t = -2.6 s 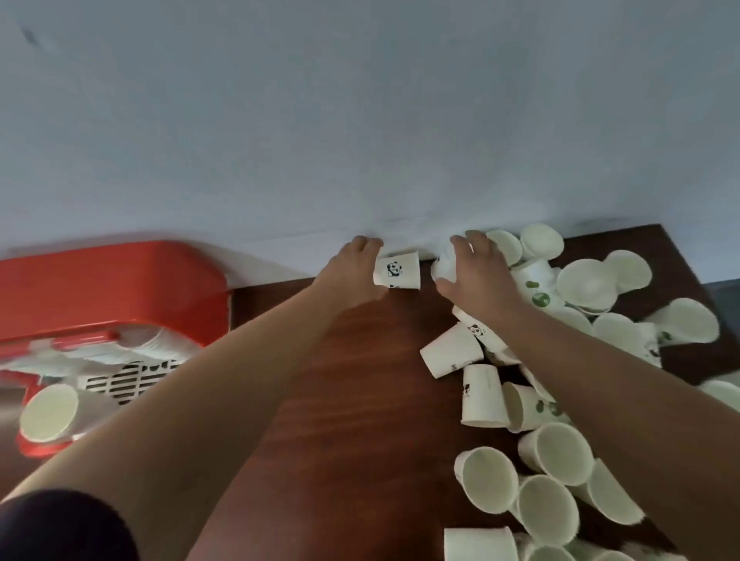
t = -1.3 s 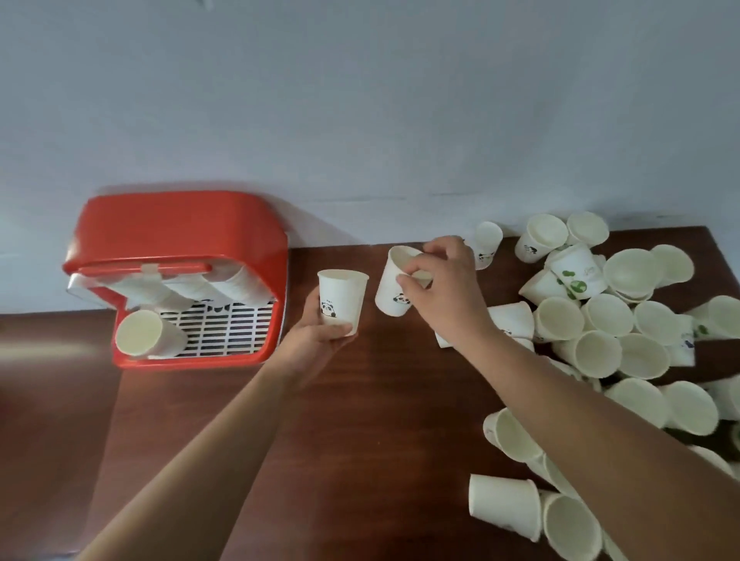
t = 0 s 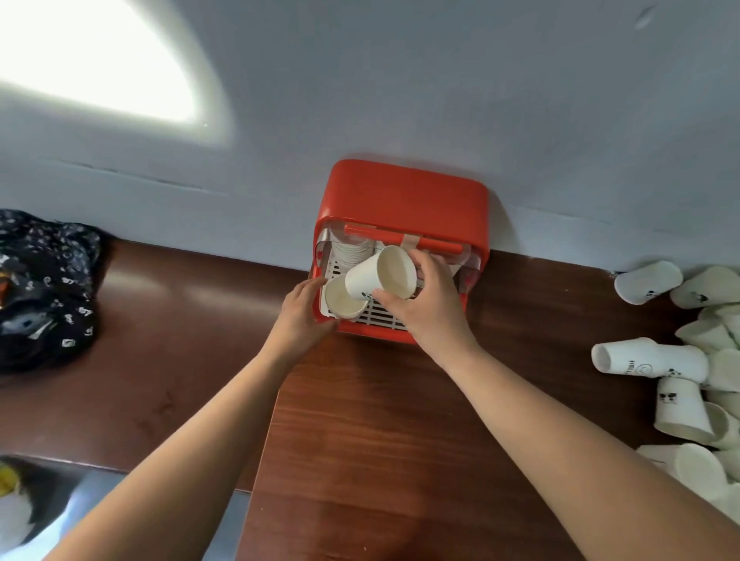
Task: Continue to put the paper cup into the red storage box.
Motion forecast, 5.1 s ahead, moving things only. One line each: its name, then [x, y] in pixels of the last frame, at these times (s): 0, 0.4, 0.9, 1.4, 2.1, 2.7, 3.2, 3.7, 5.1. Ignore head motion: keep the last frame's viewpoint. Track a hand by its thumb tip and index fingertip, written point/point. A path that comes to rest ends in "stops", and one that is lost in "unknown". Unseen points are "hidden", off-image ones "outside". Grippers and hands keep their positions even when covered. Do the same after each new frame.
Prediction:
white paper cup with panda print: [382, 274] [349, 298] [345, 296] [345, 296] [345, 296] [345, 296] [345, 296] [345, 296] hidden
white paper cup with black print: [640, 525] [640, 525] [640, 525] [640, 525] [650, 516] [614, 501] [498, 412] [324, 278] hidden
white paper cup: hidden hidden hidden hidden [727, 556] [700, 547] [606, 429] [446, 318] [348, 290]
left hand: [341, 321]/[325, 280] [336, 299]/[334, 278] [328, 307]/[318, 284] [466, 392]/[455, 377] outside/[687, 510] outside/[648, 504] [562, 454]/[515, 393] [354, 316]/[311, 259] [338, 301]/[327, 269]
right hand: [373, 294]/[400, 248] [340, 322]/[352, 271] [354, 320]/[372, 283] [586, 419]/[596, 387] outside outside [663, 493]/[673, 429] [455, 346]/[480, 297] [347, 314]/[358, 272]

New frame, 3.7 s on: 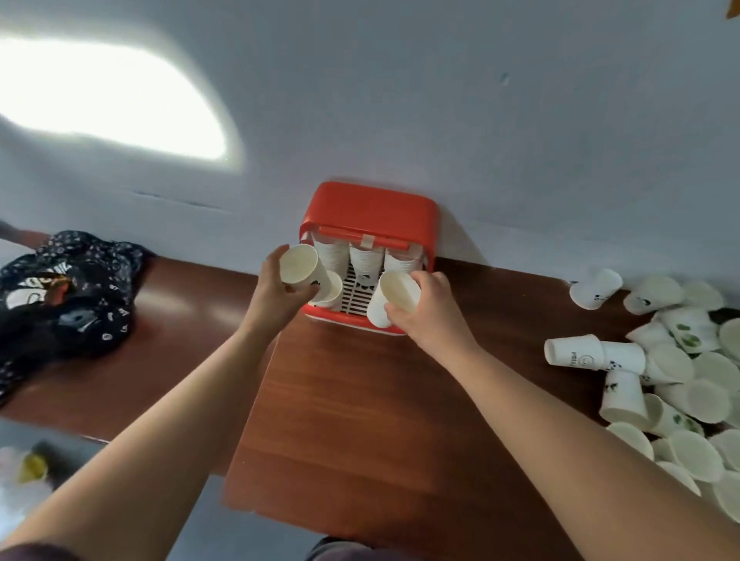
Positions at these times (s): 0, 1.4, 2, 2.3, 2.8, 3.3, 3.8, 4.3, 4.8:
white paper cup: [394, 298] [329, 286] [320, 291] [320, 291] [320, 291] [320, 291] hidden hidden hidden
white paper cup with hello print: [573, 352] [573, 352] [573, 352] [573, 352] [584, 353] [543, 341] [357, 287] [323, 282] [316, 286]
white paper cup with black lettering: [630, 441] [630, 441] [630, 441] [630, 441] [630, 441] [600, 396] [445, 306] [379, 281] [333, 275]
left hand: [317, 289]/[287, 247] [315, 289]/[310, 266] [355, 325]/[350, 317] [510, 361]/[504, 349] [594, 369]/[584, 331] [562, 348]/[538, 313] [373, 304]/[350, 269] [333, 299]/[317, 264] [301, 288]/[309, 269]
right hand: [385, 306]/[411, 275] [321, 299]/[333, 267] [465, 350]/[475, 332] [597, 382]/[610, 364] [614, 450]/[616, 402] [603, 408]/[607, 367] [446, 317]/[460, 279] [369, 291]/[392, 255] [320, 286]/[338, 252]

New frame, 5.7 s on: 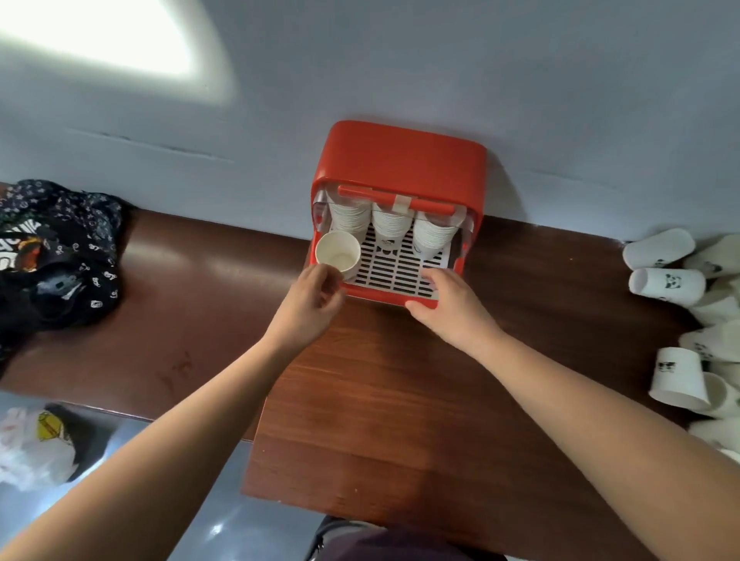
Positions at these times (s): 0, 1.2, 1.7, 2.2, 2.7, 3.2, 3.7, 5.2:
white paper cup with panda print: [667, 285] [656, 308] [584, 277] [428, 259] [332, 235] [329, 259] hidden hidden
white paper cup with panda print: [658, 249] [658, 249] [617, 246] [503, 263] [422, 266] [366, 251] [336, 230] [348, 258]
left hand: [343, 289]/[342, 282] [653, 324]/[657, 288] [602, 299]/[579, 240] [448, 289]/[415, 235] [347, 263]/[318, 207] [333, 243]/[327, 225] [338, 256]/[324, 208] [728, 518]/[711, 482]
right hand: [406, 300]/[420, 270] [725, 264]/[739, 249] [652, 238]/[657, 221] [540, 272]/[531, 271] [424, 284]/[424, 271] [356, 272]/[373, 239] [337, 235]/[346, 213] outside

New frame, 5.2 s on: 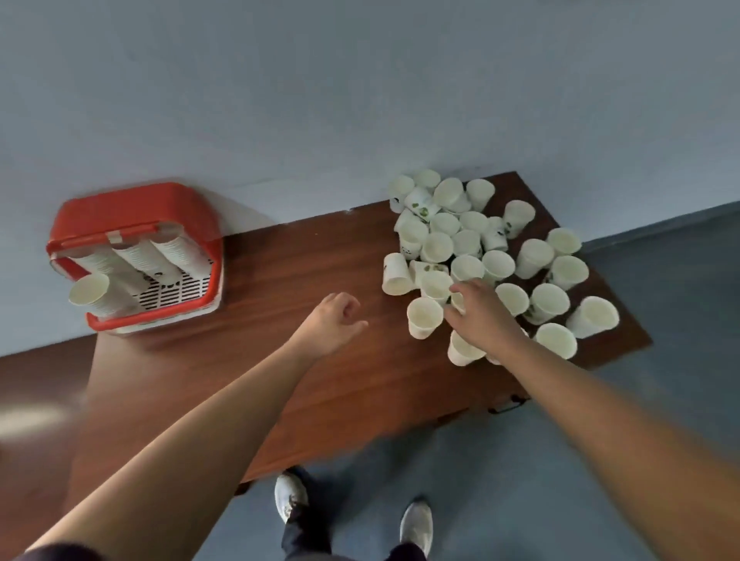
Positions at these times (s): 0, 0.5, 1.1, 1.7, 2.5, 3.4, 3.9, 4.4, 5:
white paper cup: [424, 316] [432, 317] [389, 312] [71, 283] [96, 297] hidden hidden hidden hidden
white paper cup with black lettering: [465, 348] [467, 343] [433, 328] [198, 272] [102, 266] [116, 292] [105, 294] stops
left hand: [364, 324]/[357, 310] [441, 334]/[427, 294] [398, 325]/[385, 287] [86, 291]/[41, 271] [91, 312]/[72, 278] [76, 301]/[65, 288] [187, 338]/[185, 326] [415, 309]/[410, 288] [444, 306]/[445, 269]
right hand: [445, 308]/[453, 291] [467, 363]/[487, 325] [433, 335]/[448, 304] [167, 283]/[181, 244] [54, 270]/[70, 236] [97, 302]/[115, 275] [267, 315]/[290, 290] [494, 337]/[519, 319] [494, 349]/[510, 323]

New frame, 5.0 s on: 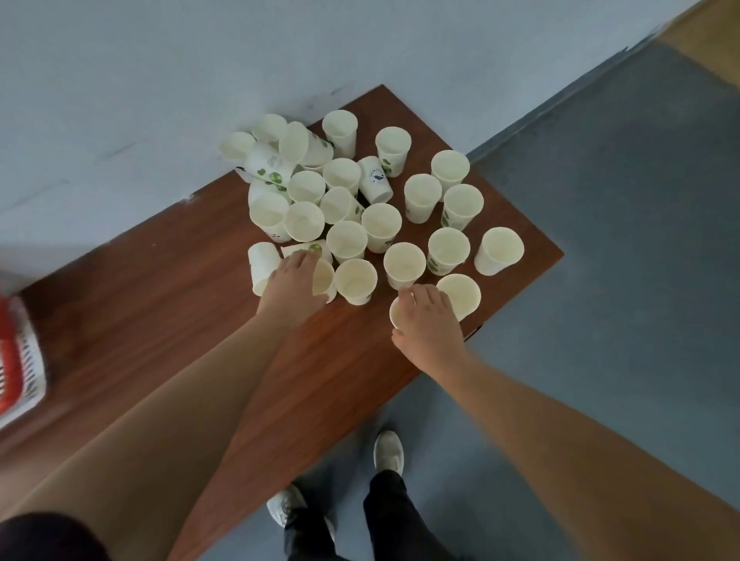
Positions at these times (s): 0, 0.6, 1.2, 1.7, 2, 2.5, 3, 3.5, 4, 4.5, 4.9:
white paper cup: [323, 279] [230, 288] outside outside outside hidden hidden hidden hidden hidden hidden
white paper cup: [399, 312] [310, 295] outside outside outside outside outside outside stops
white paper cup with black print: [265, 266] [265, 266] [265, 266] [265, 266] [265, 266] [265, 266] [265, 266] [265, 266] [265, 266] [269, 284] [208, 297]
white paper cup with green print: [305, 249] [305, 249] [305, 249] [305, 249] [305, 249] [305, 249] [305, 249] [305, 249] [305, 249] [303, 283] [281, 297]
left hand: [326, 298]/[315, 250] [237, 300]/[209, 259] outside outside outside outside outside outside [211, 294]/[203, 250] [252, 290]/[265, 255] [218, 309]/[196, 269]
right hand: [394, 331]/[405, 293] [296, 303]/[310, 260] outside outside outside outside outside [19, 385]/[44, 343] [274, 267]/[288, 231] [299, 293]/[291, 269] [286, 301]/[264, 275]

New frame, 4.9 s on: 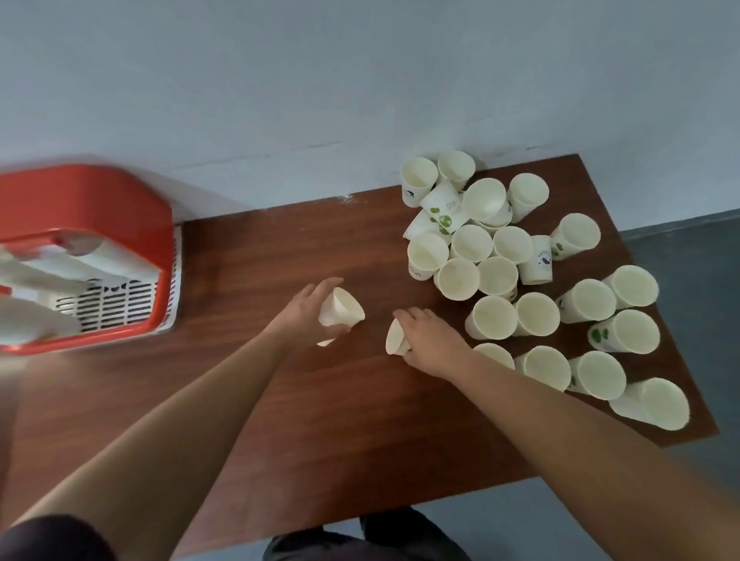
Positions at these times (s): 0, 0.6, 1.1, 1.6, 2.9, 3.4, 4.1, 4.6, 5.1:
white paper cup with black print: [340, 312] [61, 322] [78, 301] [85, 320] hidden hidden hidden hidden hidden
white paper cup with green print: [399, 337] [180, 305] [115, 285] [79, 289] [99, 309] [99, 309] [99, 309] [99, 309] hidden
white paper cup with black print: [427, 256] [427, 256] [427, 256] [427, 256] [427, 256] [427, 256] [414, 256] [326, 281] [97, 286]
white paper cup: [457, 279] [457, 279] [457, 279] [457, 279] [457, 279] [457, 279] [437, 288] [399, 311] [207, 290]
left hand: [348, 331]/[341, 281] [77, 330]/[34, 298] [95, 316]/[62, 284] [67, 330]/[77, 299] [150, 320]/[150, 310] [393, 257]/[380, 219] [414, 276]/[411, 229] [330, 298]/[314, 255] [106, 306]/[63, 264]
right hand: [408, 350]/[396, 312] [156, 321]/[169, 263] [85, 311]/[96, 262] [48, 315]/[55, 267] [244, 301]/[265, 265] [459, 268]/[488, 222] [447, 300]/[448, 259] [410, 299]/[403, 291] [208, 271]/[206, 282]

